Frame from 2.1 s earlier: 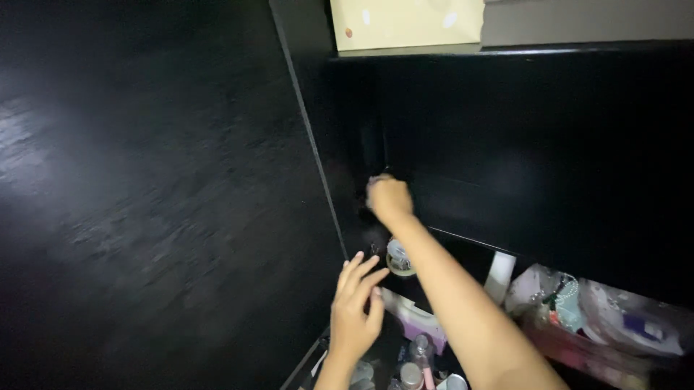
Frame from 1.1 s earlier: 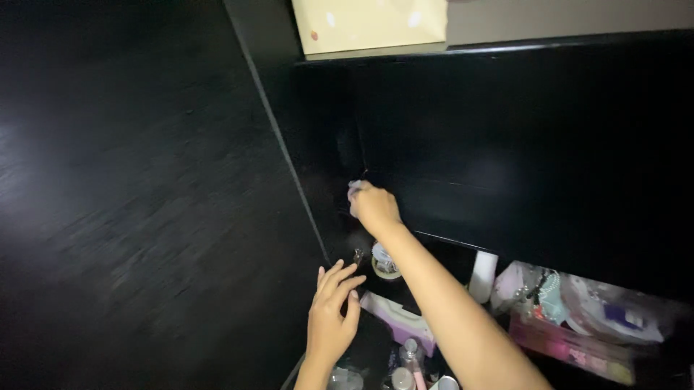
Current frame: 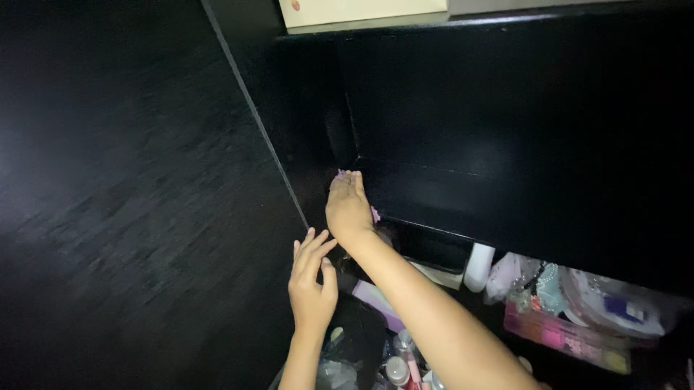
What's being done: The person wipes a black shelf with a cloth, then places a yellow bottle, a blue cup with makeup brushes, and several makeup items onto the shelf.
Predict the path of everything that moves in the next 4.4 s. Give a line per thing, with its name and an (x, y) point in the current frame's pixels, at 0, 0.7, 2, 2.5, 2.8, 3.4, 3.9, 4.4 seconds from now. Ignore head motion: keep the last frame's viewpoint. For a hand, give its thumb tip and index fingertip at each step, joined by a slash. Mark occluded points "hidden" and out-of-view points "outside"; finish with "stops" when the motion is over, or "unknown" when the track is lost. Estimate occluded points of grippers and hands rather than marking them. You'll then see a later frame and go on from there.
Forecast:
purple and grey cloth: (345, 179) (599, 225) (303, 76) (323, 70) (299, 70) (321, 61) (353, 147) (304, 64)
left hand: (324, 259)/(337, 241) (353, 260)/(368, 244) (275, 150)/(268, 84) (272, 146)/(263, 71) (277, 152)/(268, 69) (261, 176)/(263, 73) (261, 176)/(265, 72) (258, 160)/(264, 76)
right hand: (339, 197)/(340, 173) (580, 263)/(582, 244) (320, 58)/(322, 45) (326, 64)/(316, 56) (306, 76)/(297, 47) (318, 99)/(314, 61) (339, 160)/(334, 150) (299, 97)/(294, 54)

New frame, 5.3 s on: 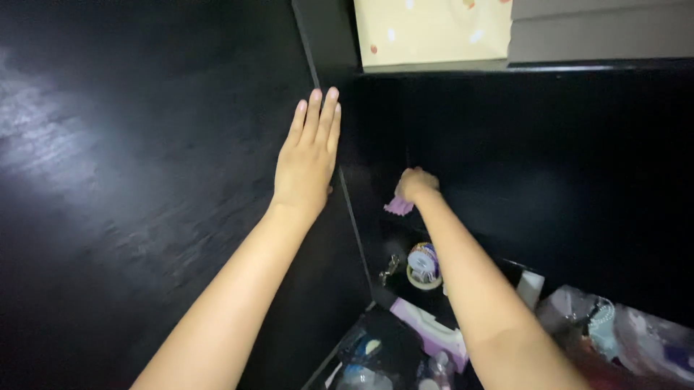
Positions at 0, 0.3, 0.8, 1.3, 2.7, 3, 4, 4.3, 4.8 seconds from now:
purple and grey cloth: (400, 202) (399, 213) (443, 188) (391, 197) (352, 109) (358, 181) (387, 102) (389, 94) (402, 92)
left hand: (322, 190)/(337, 106) (321, 169)/(333, 108) (316, 159)/(334, 106) (331, 144)/(343, 107) (303, 166)/(307, 95) (307, 165)/(306, 97) (307, 180)/(306, 99) (308, 182)/(305, 101) (309, 188)/(306, 100)
right hand: (405, 189)/(404, 186) (405, 205)/(401, 207) (431, 199)/(447, 192) (392, 202)/(392, 196) (369, 112)/(354, 99) (356, 194)/(347, 186) (388, 109)/(382, 89) (389, 95)/(388, 81) (407, 102)/(400, 86)

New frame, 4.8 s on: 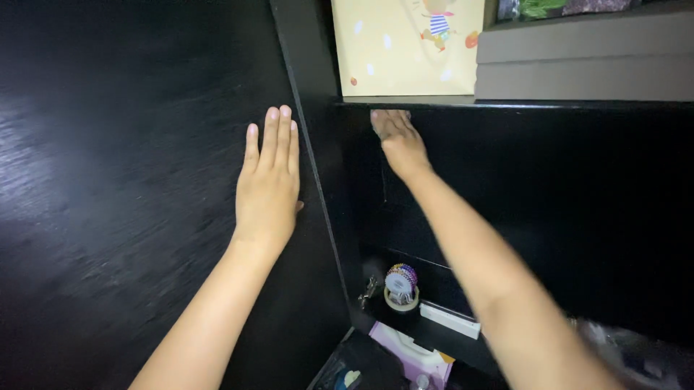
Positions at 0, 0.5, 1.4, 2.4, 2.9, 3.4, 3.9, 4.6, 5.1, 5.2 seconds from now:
purple and grey cloth: (380, 120) (393, 124) (396, 193) (577, 253) (594, 261) (418, 231) (495, 269) outside outside outside
left hand: (293, 210)/(293, 125) (290, 203)/(292, 127) (295, 171)/(293, 122) (332, 194)/(298, 125) stops
right hand: (384, 129)/(378, 115) (412, 135)/(401, 129) (387, 201)/(387, 190) (539, 266)/(549, 264) (602, 294)/(595, 299) (408, 241)/(410, 243) (524, 304)/(490, 283) outside outside outside

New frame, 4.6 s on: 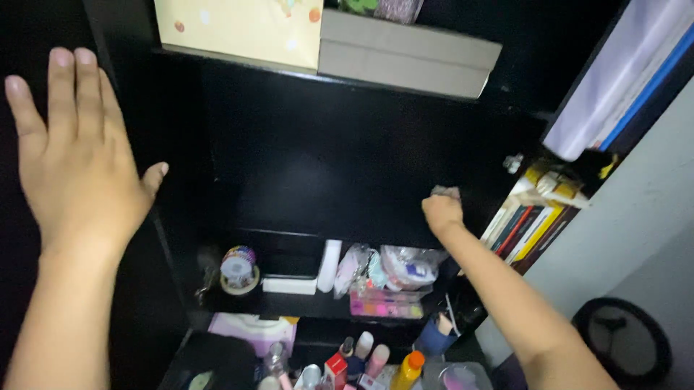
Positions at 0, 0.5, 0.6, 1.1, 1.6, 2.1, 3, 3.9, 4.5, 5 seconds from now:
purple and grey cloth: (446, 194) (505, 126) (506, 128) (465, 130) (459, 113) (208, 71) (429, 109) (241, 153) (294, 341) outside
left hand: (168, 169)/(95, 66) (169, 170)/(102, 68) (168, 171)/(100, 69) (163, 165)/(96, 69) (153, 167)/(89, 72) (127, 156)/(94, 77) (151, 168)/(92, 70) (168, 185)/(161, 135) (273, 347)/(271, 330) outside
right hand: (437, 210)/(435, 214) (486, 155)/(487, 162) (484, 162)/(486, 161) (478, 141)/(477, 140) (461, 93)/(467, 86) (195, 60)/(203, 58) (429, 110)/(440, 103) (261, 175)/(270, 162) (314, 344)/(311, 326) outside

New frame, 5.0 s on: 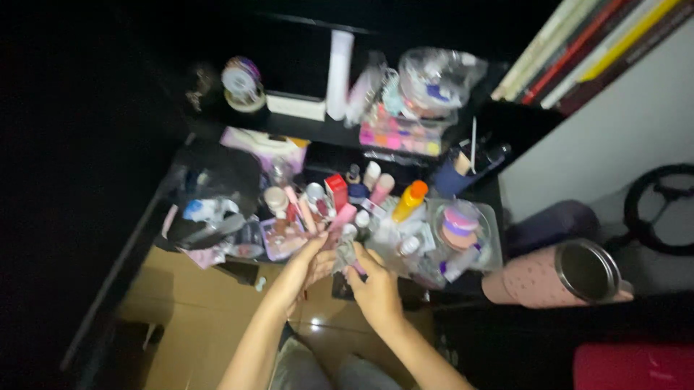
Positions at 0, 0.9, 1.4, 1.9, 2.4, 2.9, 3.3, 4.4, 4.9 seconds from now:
purple and grey cloth: (347, 253) (466, 276) (467, 278) (467, 278) (467, 278) hidden hidden hidden hidden
yellow bottle with orange cap: (410, 200) (410, 200) (410, 200) (410, 200) (410, 200) (415, 183) (317, 137) outside outside
left hand: (325, 236)/(337, 235) (353, 277)/(356, 271) (345, 275)/(348, 269) (337, 258)/(341, 247) (325, 254)/(327, 248) (339, 222)/(333, 199) (336, 169)/(315, 148) outside outside
right hand: (351, 267)/(353, 243) (459, 290)/(456, 274) (449, 291)/(456, 285) (500, 264)/(495, 260) (414, 198)/(416, 179) (428, 178)/(430, 155) (329, 124)/(339, 83) (399, 173)/(386, 171) unknown

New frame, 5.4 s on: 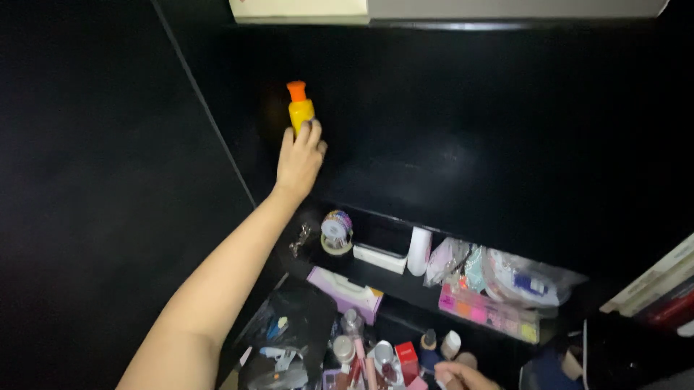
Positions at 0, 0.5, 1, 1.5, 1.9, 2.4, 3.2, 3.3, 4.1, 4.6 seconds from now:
yellow bottle with orange cap: (300, 112) (305, 117) (342, 149) stops
blue cup with makeup brushes: (558, 369) (558, 369) (558, 369) (561, 369) (560, 368) (575, 373) outside outside outside outside
left hand: (322, 151)/(320, 142) (328, 142)/(321, 130) (449, 289)/(450, 288) (467, 359)/(473, 362) (461, 374)/(470, 376) (475, 381)/(488, 383) (574, 382)/(615, 371) (572, 378)/(608, 373) (585, 380)/(606, 356) outside/(631, 373)
right hand: (443, 372)/(435, 370) (489, 379)/(480, 368) outside (581, 383)/(567, 383) (573, 384)/(563, 378) outside outside outside outside outside

